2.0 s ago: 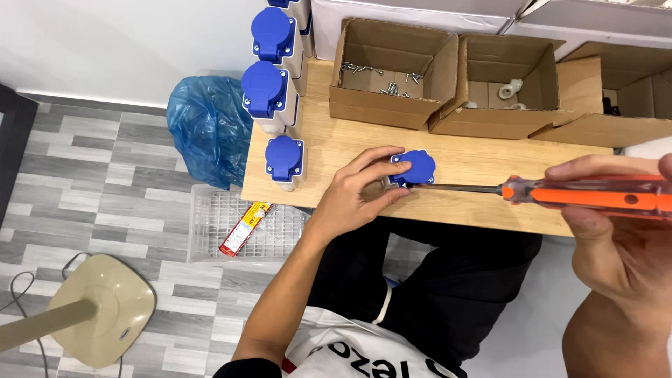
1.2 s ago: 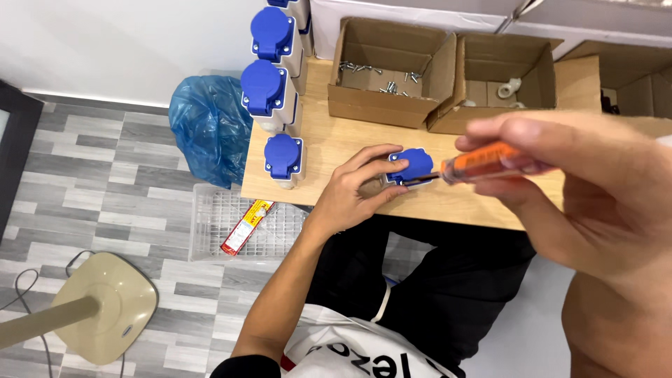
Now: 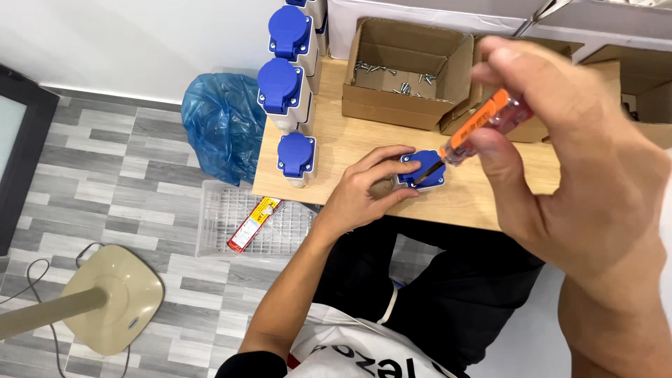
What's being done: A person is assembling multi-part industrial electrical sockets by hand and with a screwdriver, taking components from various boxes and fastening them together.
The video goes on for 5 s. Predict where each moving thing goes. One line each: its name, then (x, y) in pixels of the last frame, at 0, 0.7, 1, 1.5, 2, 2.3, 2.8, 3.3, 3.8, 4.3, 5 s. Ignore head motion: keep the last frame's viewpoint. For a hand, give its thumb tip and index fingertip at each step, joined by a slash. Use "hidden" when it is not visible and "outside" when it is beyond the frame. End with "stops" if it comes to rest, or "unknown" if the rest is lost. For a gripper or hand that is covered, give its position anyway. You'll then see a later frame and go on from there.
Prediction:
orange-handled screwdriver: (467, 142) (483, 144) (478, 148) (486, 148) (484, 148) (479, 144) (490, 144) (496, 153) (553, 171) (540, 147) (517, 137)
assembled blue-lidded white socket: (421, 170) (422, 171) (422, 171) (422, 172) (423, 171) (424, 170) (422, 171) (421, 172) (418, 173) (377, 200) (276, 140)
left hand: (416, 194)/(419, 165) (415, 195)/(419, 164) (416, 197)/(419, 165) (415, 197)/(419, 165) (415, 195)/(419, 165) (416, 196)/(419, 164) (415, 195)/(419, 164) (413, 196)/(418, 166) (411, 197)/(414, 169) (383, 225)/(365, 195) (299, 151)/(260, 139)
right hand: (484, 119)/(499, 59) (450, 130)/(512, 85) (464, 138)/(507, 86) (444, 156)/(535, 86) (449, 146)/(527, 92) (463, 156)/(523, 79) (459, 155)/(539, 75) (453, 155)/(543, 68) (574, 156)/(558, 171) (572, 176)/(549, 166) (495, 177)/(518, 186)

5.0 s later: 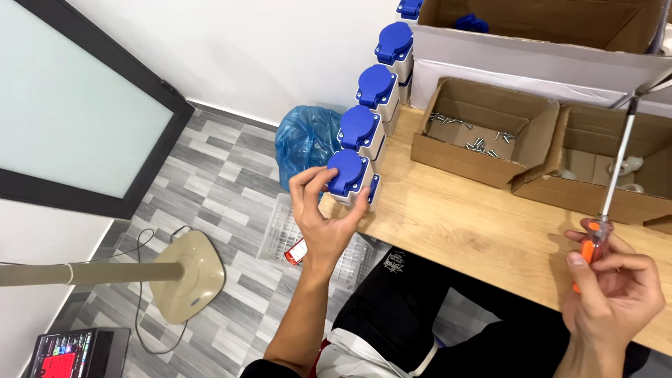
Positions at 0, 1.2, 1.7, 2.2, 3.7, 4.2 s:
orange-handled screwdriver: (605, 215) (559, 236) (510, 247) (506, 249) (515, 256) (514, 247)
left hand: (365, 188)/(335, 172) (522, 220)/(499, 170) (584, 46)/(569, 14) (518, 61)/(502, 69) (577, 68)/(557, 66) outside
right hand: (571, 253)/(600, 270) (555, 261)/(560, 239) (517, 272)/(522, 257) (518, 273)/(523, 260) (528, 280)/(532, 268) (523, 269)/(524, 257)

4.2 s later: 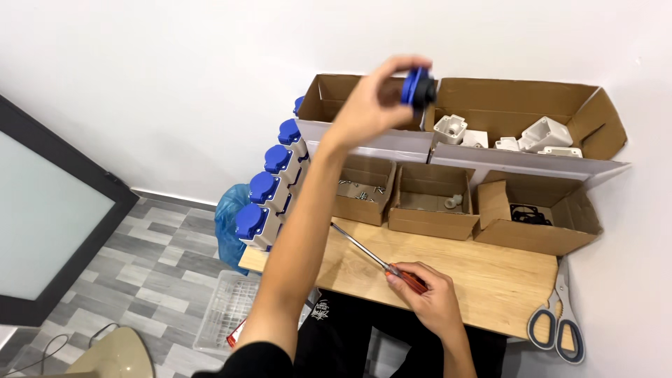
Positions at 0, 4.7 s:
orange-handled screwdriver: (382, 264) (382, 248)
blue socket cover with black terminal insert: (418, 88) (348, 261)
left hand: (412, 115)/(429, 67) (344, 275)/(354, 249)
right hand: (390, 280)/(391, 271) (551, 209)/(557, 207)

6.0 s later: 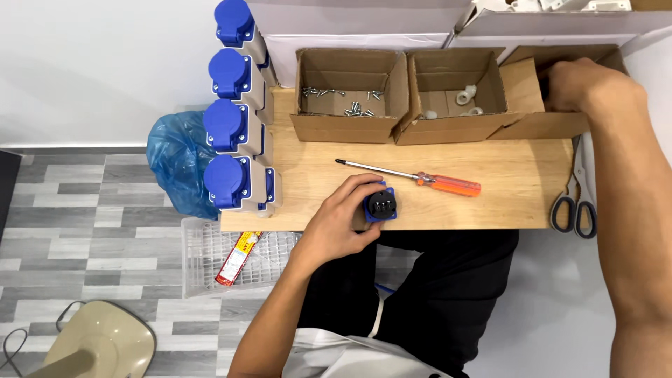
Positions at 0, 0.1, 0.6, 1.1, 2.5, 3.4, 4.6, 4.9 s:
blue socket cover with black terminal insert: (380, 204) (380, 206) (384, 204) (390, 204) (388, 202) (391, 209) (393, 212) (393, 216)
black rubber gasket: hidden hidden (577, 79) (605, 57) (407, 195) (393, 208) (394, 219) (393, 221)
left hand: (379, 222)/(385, 190) (379, 222)/(385, 191) (381, 224)/(387, 183) (386, 224)/(390, 180) (381, 225)/(384, 175) (381, 226)/(388, 183) (384, 213)/(380, 212) (383, 211)/(378, 211)
right hand: (550, 110)/(530, 94) (553, 106)/(532, 96) (590, 70)/(579, 62) (632, 47)/(636, 34) (424, 184)/(416, 172) (396, 194)/(394, 189) (397, 208)/(402, 203) (397, 209)/(402, 203)

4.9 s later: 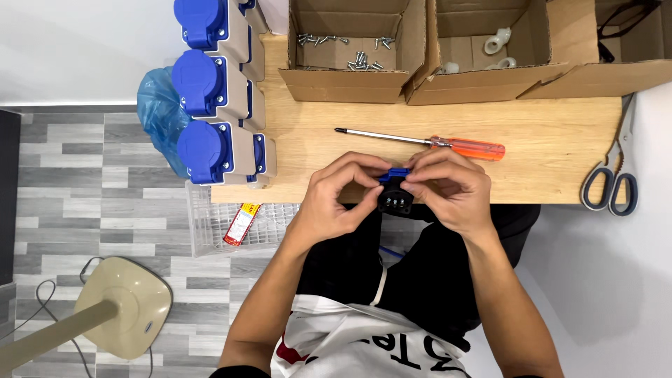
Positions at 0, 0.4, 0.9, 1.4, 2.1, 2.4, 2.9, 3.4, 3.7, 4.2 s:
blue socket cover with black terminal insert: (396, 191) (396, 188) (394, 178) (393, 177) (393, 178) (388, 180) (386, 181) (404, 182) (410, 189) (416, 190)
black rubber gasket: (396, 197) (396, 193) (395, 179) (394, 175) (394, 177) (388, 179) (385, 180) (405, 183) (412, 192) (417, 192)
left hand: (383, 187)/(378, 188) (385, 188)/(384, 180) (390, 200)/(386, 157) (390, 199)/(388, 154) (380, 195)/(388, 191) (374, 199)/(383, 200) (386, 212)/(379, 198) (396, 202)/(398, 169) (402, 207)/(410, 175) (403, 205)/(419, 180)
right hand: (401, 183)/(408, 175) (402, 174)/(408, 163) (410, 179)/(407, 161) (409, 192)/(405, 190) (408, 192)/(405, 191) (405, 193)/(403, 192) (403, 201)/(402, 195) (425, 176)/(421, 158) (425, 178)/(426, 167) (429, 179)/(433, 173)

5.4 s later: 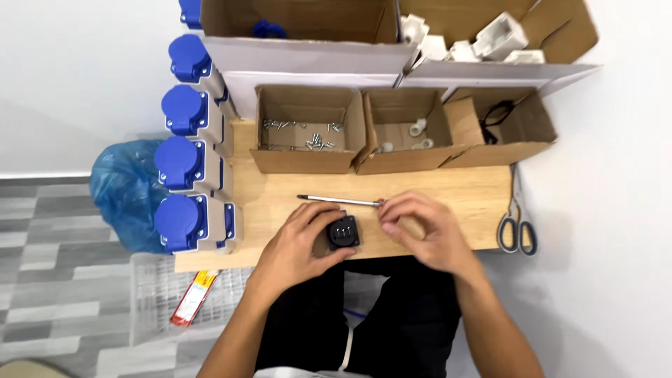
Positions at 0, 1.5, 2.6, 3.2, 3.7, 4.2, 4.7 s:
blue socket cover with black terminal insert: (342, 231) (316, 219) (295, 224) (313, 227) (343, 234) (349, 227) (350, 229)
black rubber gasket: (342, 231) (317, 221) (296, 226) (314, 229) hidden hidden hidden
white plastic socket housing: (413, 29) (409, 189) (349, 235) (349, 238) (359, 223) (362, 222) (364, 230)
left hand: (347, 253)/(344, 216) (323, 244)/(319, 197) (277, 222)/(292, 192) (296, 234)/(305, 188) (370, 236)/(349, 206) (374, 227)/(351, 203) (363, 245)/(356, 210)
right hand: (379, 224)/(382, 219) (413, 220)/(431, 158) (350, 263)/(348, 209) (351, 265)/(348, 211) (345, 247)/(364, 209) (346, 244)/(362, 212) (351, 241)/(360, 212)

